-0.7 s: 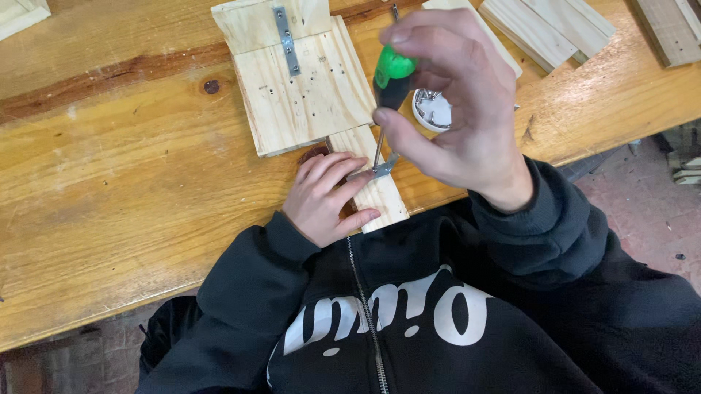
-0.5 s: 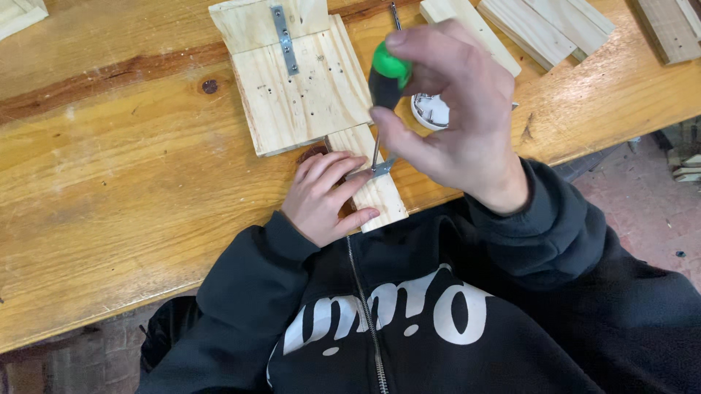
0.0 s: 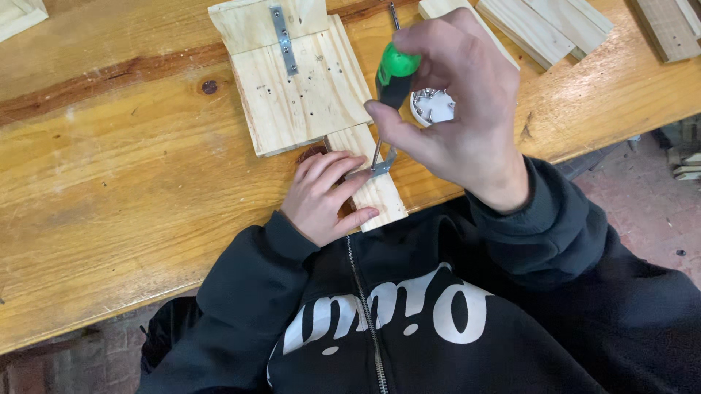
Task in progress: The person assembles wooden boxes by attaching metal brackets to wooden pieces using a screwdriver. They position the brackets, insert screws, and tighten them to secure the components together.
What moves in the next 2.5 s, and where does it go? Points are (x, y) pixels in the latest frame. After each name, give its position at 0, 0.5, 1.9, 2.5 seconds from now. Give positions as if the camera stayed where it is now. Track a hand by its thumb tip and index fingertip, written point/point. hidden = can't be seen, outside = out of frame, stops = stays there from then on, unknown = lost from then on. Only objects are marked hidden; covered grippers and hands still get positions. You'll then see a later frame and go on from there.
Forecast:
green and black screwdriver: (390, 96) (390, 96) (368, 117) (395, 99)
right hand: (370, 95)/(402, 45) (368, 95)/(404, 48) (366, 121)/(369, 73) (383, 98)/(398, 55)

